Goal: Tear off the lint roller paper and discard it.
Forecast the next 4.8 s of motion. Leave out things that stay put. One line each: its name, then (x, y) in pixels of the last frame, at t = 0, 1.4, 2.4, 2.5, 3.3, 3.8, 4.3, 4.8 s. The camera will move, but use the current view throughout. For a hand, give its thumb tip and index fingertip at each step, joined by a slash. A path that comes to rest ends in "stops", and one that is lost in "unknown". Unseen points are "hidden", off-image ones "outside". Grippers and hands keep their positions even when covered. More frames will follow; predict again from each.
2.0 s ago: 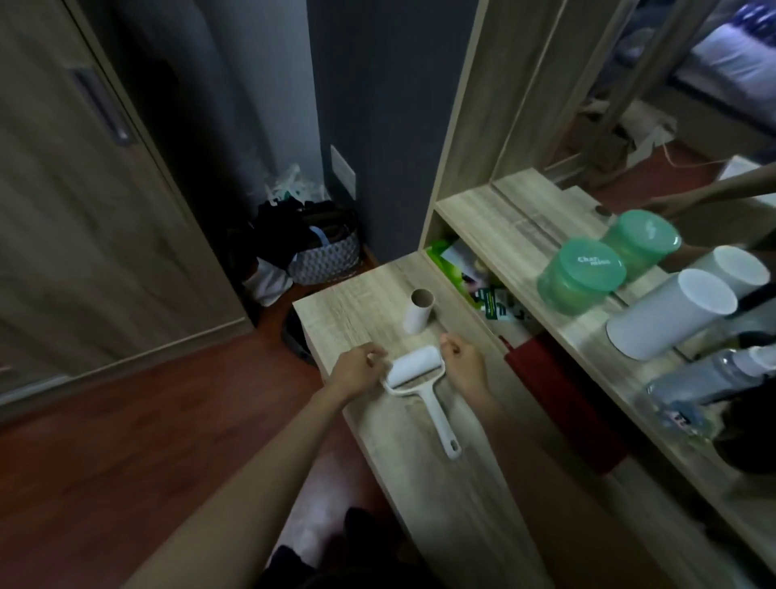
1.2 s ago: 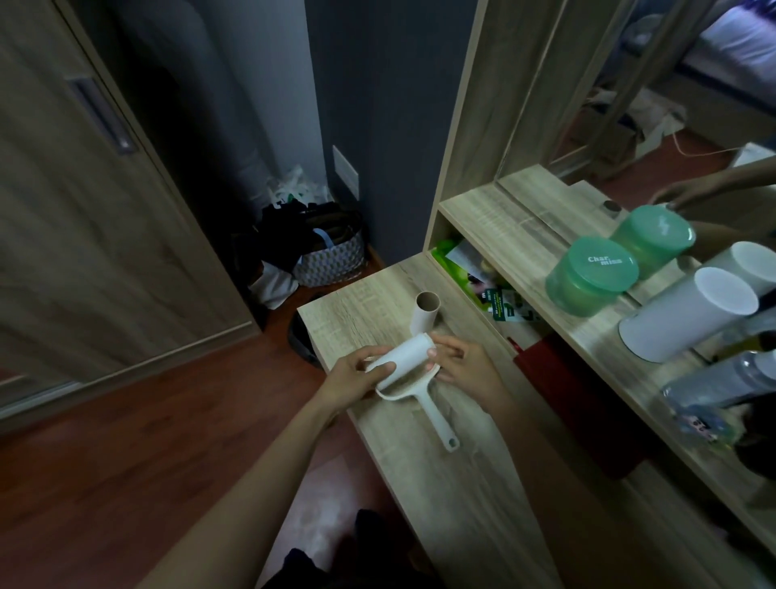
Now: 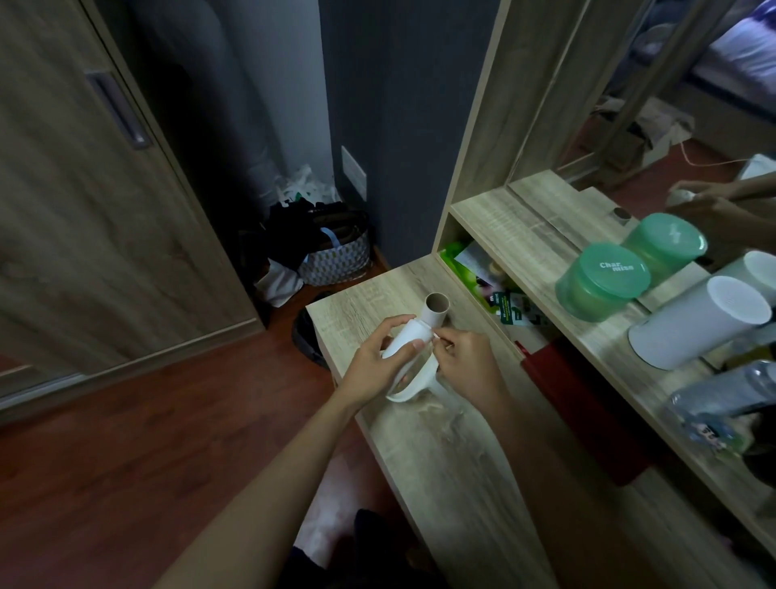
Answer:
white lint roller handle: (427, 380) (411, 395) (422, 400) (426, 399) (424, 403) (434, 390) (432, 390) (439, 390)
white lint paper roll: (410, 340) (405, 356) (415, 357) (418, 354) (416, 354) (407, 365) (407, 370) (415, 369)
left hand: (420, 340)/(417, 320) (419, 363)/(427, 330) (426, 364)/(433, 332) (430, 363)/(436, 330) (431, 358)/(439, 335) (418, 351)/(424, 330) (416, 351)/(414, 334) (422, 350)/(418, 334)
right hand: (438, 341)/(431, 342) (436, 356)/(433, 346) (436, 360)/(434, 352) (435, 357)/(435, 349) (435, 355)/(431, 354) (435, 353)/(434, 372) (434, 371)/(434, 381) (451, 361)/(445, 390)

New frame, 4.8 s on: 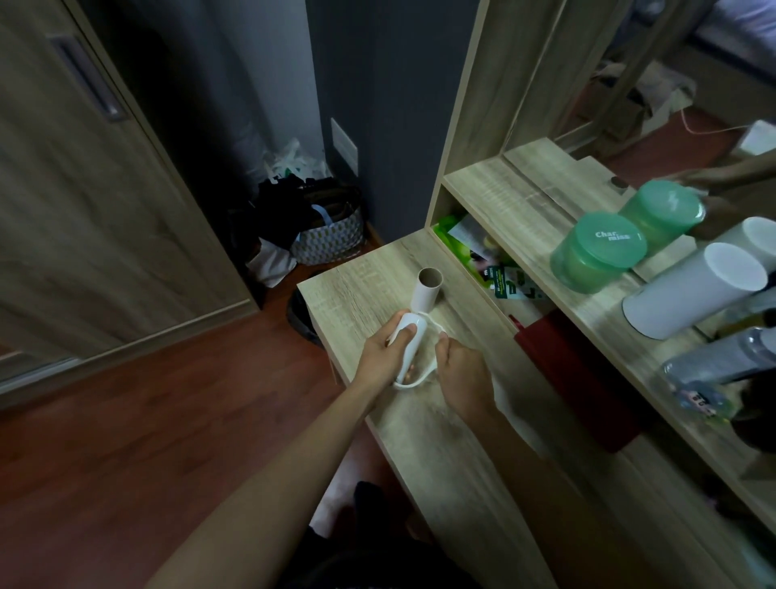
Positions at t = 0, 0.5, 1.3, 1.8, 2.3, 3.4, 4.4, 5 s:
white lint roller handle: (433, 366) (433, 368) (449, 390) (457, 398) (446, 402) (453, 371) (463, 369) (449, 362)
white lint paper roll: (409, 345) (407, 342) (411, 352) (414, 357) (406, 353) (394, 337) (389, 328) (382, 331)
left hand: (415, 325)/(411, 310) (414, 327)/(414, 307) (422, 336)/(424, 314) (420, 342)/(435, 317) (409, 339)/(423, 315) (394, 320)/(391, 301) (388, 325)/(379, 323) (368, 311)/(375, 324)
right hand: (444, 336)/(439, 365) (431, 338)/(426, 323) (428, 335)/(434, 343) (438, 343)/(431, 333) (429, 346)/(430, 334) (458, 349)/(452, 383) (456, 327)/(459, 325) (402, 341)/(414, 322)

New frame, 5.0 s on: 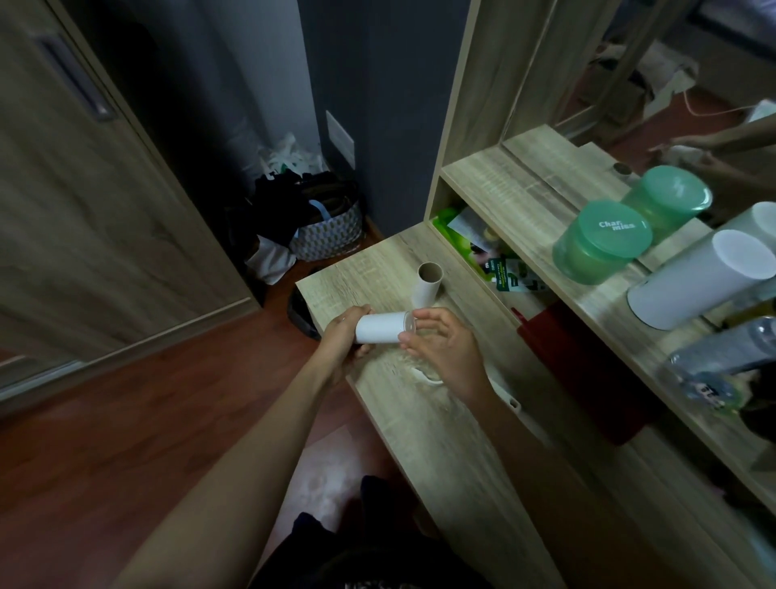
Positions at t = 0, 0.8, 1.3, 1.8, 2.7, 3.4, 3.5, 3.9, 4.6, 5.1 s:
white lint paper roll: (382, 328) (384, 324) (387, 326) (387, 328) (368, 317) (350, 315) (354, 317) (392, 315) (421, 318) (425, 311)
left hand: (368, 308)/(375, 321) (373, 303)/(376, 316) (377, 302)/(380, 317) (378, 303)/(379, 318) (348, 302)/(356, 308) (326, 295)/(334, 307) (328, 295)/(337, 308) (366, 295)/(377, 302) (388, 321)/(390, 309) (400, 315)/(395, 292)
right hand: (403, 338)/(414, 318) (400, 341)/(417, 322) (403, 343)/(419, 328) (403, 343)/(420, 327) (418, 329)/(428, 322) (413, 332)/(414, 319) (415, 319)/(410, 317) (409, 305)/(404, 308) (442, 312)/(435, 309) (447, 308)/(436, 306)

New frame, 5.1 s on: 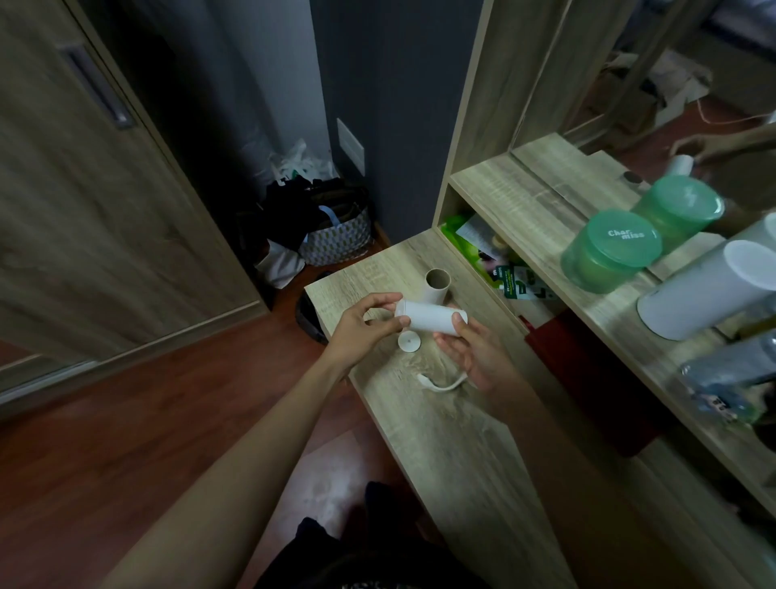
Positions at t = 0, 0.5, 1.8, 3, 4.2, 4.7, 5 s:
left hand: (407, 321)/(402, 298) (404, 329)/(407, 308) (398, 332)/(404, 322) (395, 334)/(400, 322) (414, 324)/(409, 303) (415, 333)/(416, 313) (416, 333)/(419, 311)
right hand: (454, 314)/(443, 312) (449, 321)/(440, 315) (435, 316)/(445, 293) (447, 311)/(455, 304) (459, 309)/(455, 312) (457, 318)/(453, 319) (457, 319)/(450, 319)

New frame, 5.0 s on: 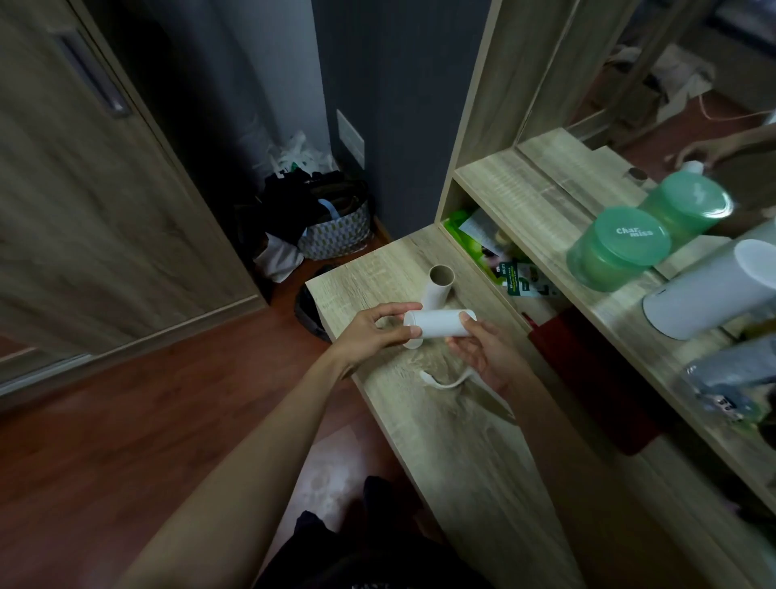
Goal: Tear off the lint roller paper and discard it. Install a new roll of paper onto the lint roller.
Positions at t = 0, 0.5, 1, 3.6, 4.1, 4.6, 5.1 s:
white lint paper roll: (440, 323) (440, 322) (452, 321) (330, 288) (330, 288) hidden hidden
round white end cap: (406, 322) (394, 320) (374, 334) hidden (384, 339) stops
left hand: (420, 330)/(423, 308) (406, 326)/(405, 310) (376, 333)/(380, 323) (307, 287)/(311, 287) (277, 264)/(286, 259) (303, 255)/(314, 247) (391, 347)/(390, 314)
right hand: (461, 317)/(454, 316) (460, 317)/(459, 312) (470, 319)/(473, 314) (350, 250)/(363, 245) (350, 248)/(362, 243) (371, 224)/(370, 211) (425, 283)/(431, 262)

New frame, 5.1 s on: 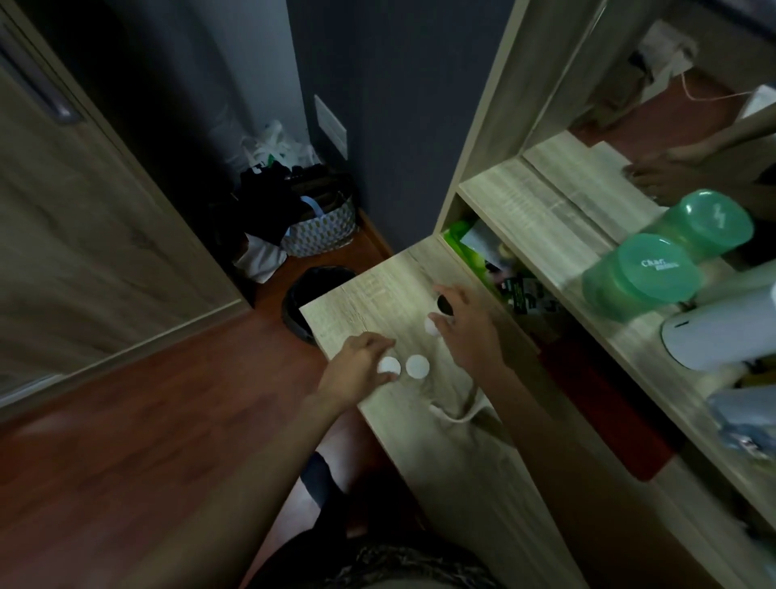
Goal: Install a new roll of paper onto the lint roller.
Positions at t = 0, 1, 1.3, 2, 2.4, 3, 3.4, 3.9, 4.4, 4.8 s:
white lint roller handle: (480, 404) (480, 404) (480, 404) (480, 404) (480, 404) (480, 404) (480, 404) (480, 404) (478, 399) (449, 374)
white lint paper roll with cardboard core: (441, 312) (406, 301) (402, 301) (372, 304) (376, 303) (384, 301) (394, 321) (386, 341) (390, 340) (382, 332)
round white end cap: (417, 366) (417, 366) (417, 366) (417, 360) (418, 303) (421, 297) hidden hidden hidden hidden
left hand: (397, 378)/(392, 340) (371, 301)/(371, 285) (369, 304)/(370, 285) (344, 310)/(341, 295) (345, 309)/(343, 293) (354, 310)/(351, 297) (380, 345)/(374, 319) (391, 368)/(392, 304) (396, 368)/(389, 312) (390, 352)/(374, 308)
right hand: (432, 312)/(437, 287) (429, 297)/(432, 286) (423, 298)/(424, 285) (415, 363)/(414, 349) (419, 308)/(421, 296) (420, 306)/(420, 295) (426, 307)/(421, 299) (430, 321)/(434, 315) (477, 373)/(485, 375) (456, 336)/(449, 339)

